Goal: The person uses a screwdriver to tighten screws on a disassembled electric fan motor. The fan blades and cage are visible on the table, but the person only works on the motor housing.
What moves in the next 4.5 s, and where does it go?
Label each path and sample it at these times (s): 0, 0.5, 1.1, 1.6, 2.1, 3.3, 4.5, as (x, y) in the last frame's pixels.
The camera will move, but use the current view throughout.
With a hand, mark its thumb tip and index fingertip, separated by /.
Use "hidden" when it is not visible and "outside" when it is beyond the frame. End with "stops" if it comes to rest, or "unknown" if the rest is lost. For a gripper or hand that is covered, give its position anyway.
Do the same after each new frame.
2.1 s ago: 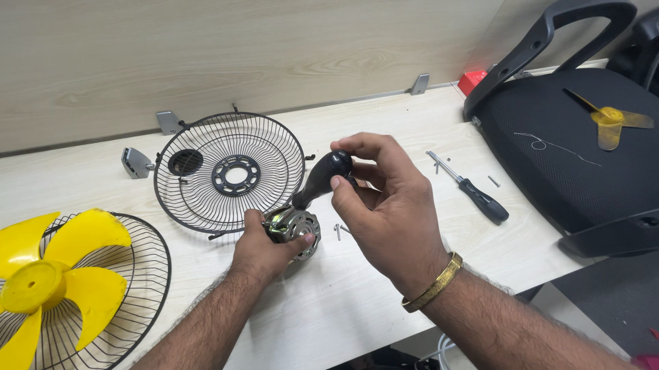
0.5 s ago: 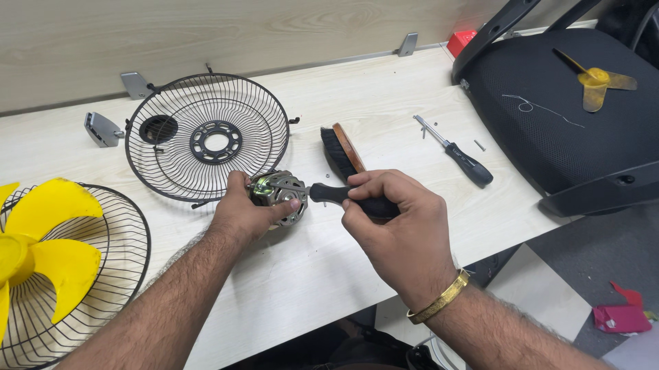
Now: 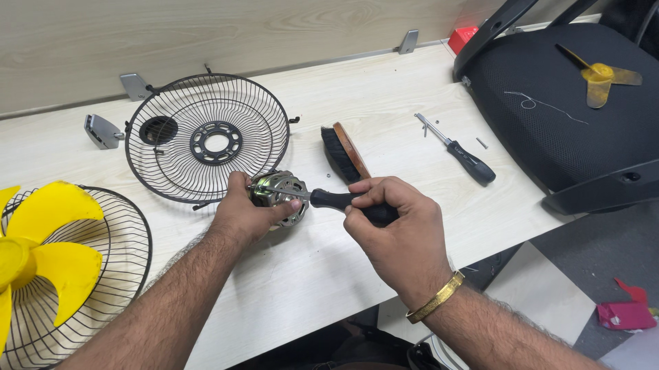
screwdriver with thick black handle: (332, 200) (332, 191) (332, 201) (329, 180) (332, 195) (325, 179) (318, 180)
left hand: (297, 204)/(250, 183) (297, 204)/(249, 182) (296, 204)/(248, 186) (295, 204)/(247, 186) (295, 203)/(248, 187) (296, 206)/(250, 188) (284, 215)/(245, 193)
right hand: (350, 214)/(357, 212) (366, 191)/(370, 175) (363, 204)/(364, 191) (366, 186)/(380, 165) (361, 200)/(357, 188) (362, 179)/(364, 162) (364, 188)/(363, 165)

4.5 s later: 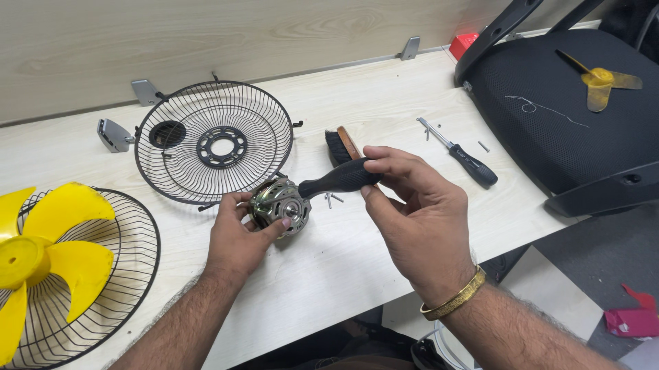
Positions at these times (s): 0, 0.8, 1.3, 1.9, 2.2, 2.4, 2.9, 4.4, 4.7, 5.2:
screwdriver with thick black handle: (321, 184) (332, 179) (326, 179) (320, 171) (321, 171) (318, 171) (317, 171) (312, 175) (313, 174) (318, 171)
left hand: (287, 219)/(249, 197) (289, 214)/(253, 203) (289, 216)/(252, 204) (291, 215)/(253, 202) (290, 216)/(253, 205) (290, 216)/(254, 203) (291, 217)/(254, 201) (292, 222)/(262, 211) (292, 221)/(257, 207) (291, 221)/(260, 212)
right hand: (366, 191)/(364, 169) (373, 189)/(379, 156) (360, 180)/(367, 156) (351, 171)/(353, 142) (355, 173)/(356, 140) (345, 165)/(348, 136) (346, 163)/(357, 136) (344, 174)/(357, 147) (344, 174)/(356, 146) (353, 165)/(359, 138)

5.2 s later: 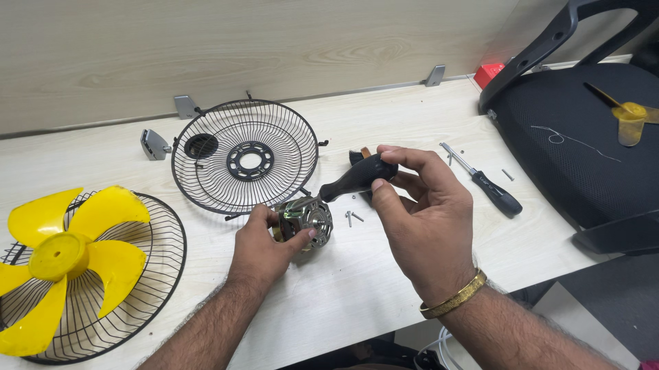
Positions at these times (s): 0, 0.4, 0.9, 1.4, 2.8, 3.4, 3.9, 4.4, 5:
screwdriver with thick black handle: (341, 186) (339, 186) (338, 185) (337, 191) (336, 202) (343, 193) (347, 205) (353, 201) (346, 189)
left hand: (310, 233)/(280, 223) (311, 234)/(281, 219) (308, 234)/(282, 226) (307, 235)/(281, 219) (304, 232)/(270, 208) (306, 231)/(272, 210) (307, 229)/(275, 217) (306, 229)/(274, 211) (307, 231)/(276, 217)
right hand: (375, 182)/(381, 157) (375, 184)/(385, 154) (374, 184)/(384, 155) (367, 191)/(376, 166) (372, 212)/(375, 182) (381, 190)/(388, 164) (387, 214)/(375, 181) (389, 189)/(404, 170) (381, 189)/(395, 162)

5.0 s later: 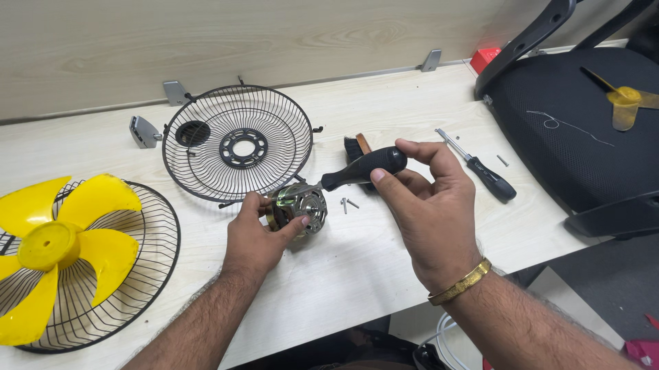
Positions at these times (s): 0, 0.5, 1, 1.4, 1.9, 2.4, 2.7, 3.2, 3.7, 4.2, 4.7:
screwdriver with thick black handle: (343, 177) (339, 173) (336, 172) (335, 171) (334, 173) (331, 174) (331, 174) (330, 172) (330, 175) (318, 185) (324, 177)
left hand: (304, 221)/(272, 207) (305, 223)/(271, 210) (306, 223)/(272, 207) (304, 224)/(271, 206) (303, 224)/(271, 210) (305, 224)/(270, 205) (305, 224)/(271, 206) (305, 226)/(273, 212) (305, 232)/(274, 219) (301, 232)/(271, 224) (308, 226)/(279, 217)
right hand: (378, 176)/(392, 150) (374, 175)/(386, 143) (371, 168)/(378, 138) (377, 163)/(384, 134) (374, 167)/(377, 140) (369, 165)/(376, 138) (364, 166)/(373, 148) (364, 166)/(370, 142) (363, 168)/(367, 143) (341, 190)/(345, 163) (342, 177)/(346, 148)

